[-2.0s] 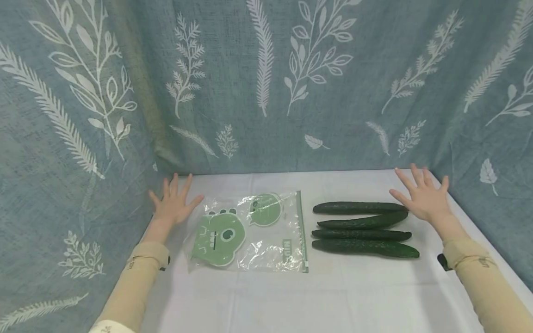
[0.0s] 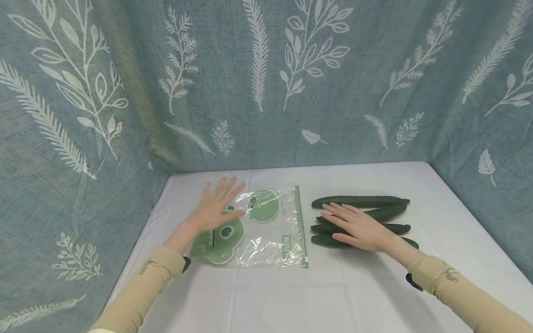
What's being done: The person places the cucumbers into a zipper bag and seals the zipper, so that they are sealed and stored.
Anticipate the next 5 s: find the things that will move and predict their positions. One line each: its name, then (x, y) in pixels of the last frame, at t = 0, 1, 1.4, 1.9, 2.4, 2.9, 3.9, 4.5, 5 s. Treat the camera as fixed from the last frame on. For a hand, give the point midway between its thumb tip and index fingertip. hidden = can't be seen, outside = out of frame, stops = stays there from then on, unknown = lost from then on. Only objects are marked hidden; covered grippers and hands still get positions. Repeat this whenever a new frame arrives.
clear zipper bag with green dinosaur print: (248, 228) (246, 228) (242, 228) (238, 228) stops
right hand: (315, 223) (300, 248) (294, 250) (284, 248) stops

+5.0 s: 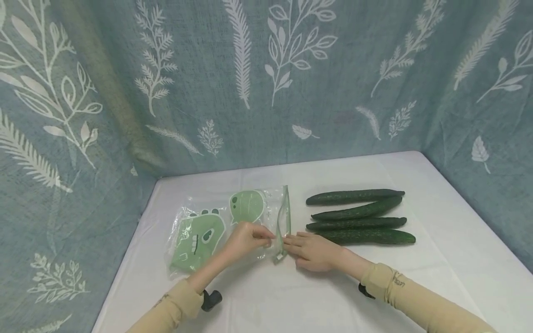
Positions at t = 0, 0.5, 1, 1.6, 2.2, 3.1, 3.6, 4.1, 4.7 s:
right hand: (277, 248) (275, 246) (293, 229) (331, 223) (357, 229) (364, 237) stops

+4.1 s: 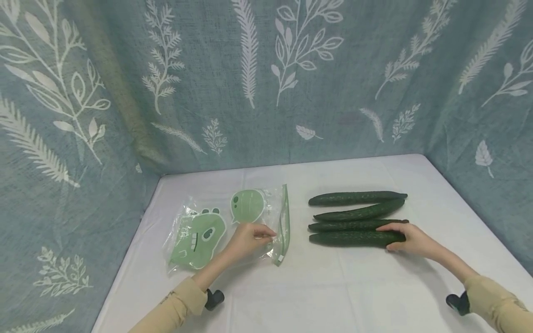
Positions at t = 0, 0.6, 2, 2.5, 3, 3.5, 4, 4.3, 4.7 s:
dark green cucumber: (362, 239) (363, 238) (345, 231) (336, 230) (323, 231) (307, 235) (289, 235) (281, 235) (269, 236)
right hand: (367, 236) (367, 236) (352, 230) (338, 228) (326, 229) (312, 232) (297, 231) (289, 230) (279, 230)

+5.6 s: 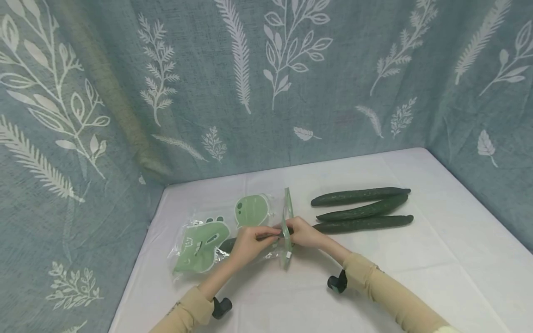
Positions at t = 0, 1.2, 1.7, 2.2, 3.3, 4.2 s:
dark green cucumber: (257, 240) hidden hidden (231, 252) stops

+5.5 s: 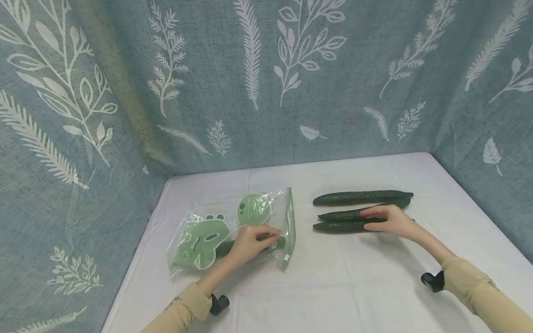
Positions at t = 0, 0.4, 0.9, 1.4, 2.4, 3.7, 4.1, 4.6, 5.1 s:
dark green cucumber: (363, 227) (363, 227) (363, 228) (364, 232) (364, 232) (358, 224) (351, 224) (343, 226) (336, 225)
right hand: (349, 218) (365, 218) (366, 223) (369, 229) (370, 227) (366, 220) (359, 221) (351, 221) (343, 221)

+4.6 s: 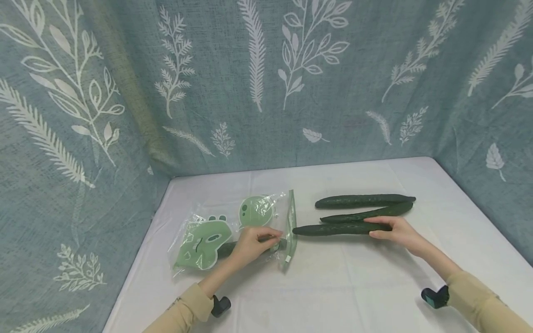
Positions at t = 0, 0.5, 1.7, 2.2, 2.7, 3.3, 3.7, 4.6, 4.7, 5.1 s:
dark green cucumber: (345, 228) (338, 227) (304, 229) (287, 228) (271, 229) (256, 231) (250, 231) (241, 234) stops
right hand: (353, 224) (346, 223) (317, 225) (301, 225) (287, 225) (273, 226) (266, 225) (254, 220) stops

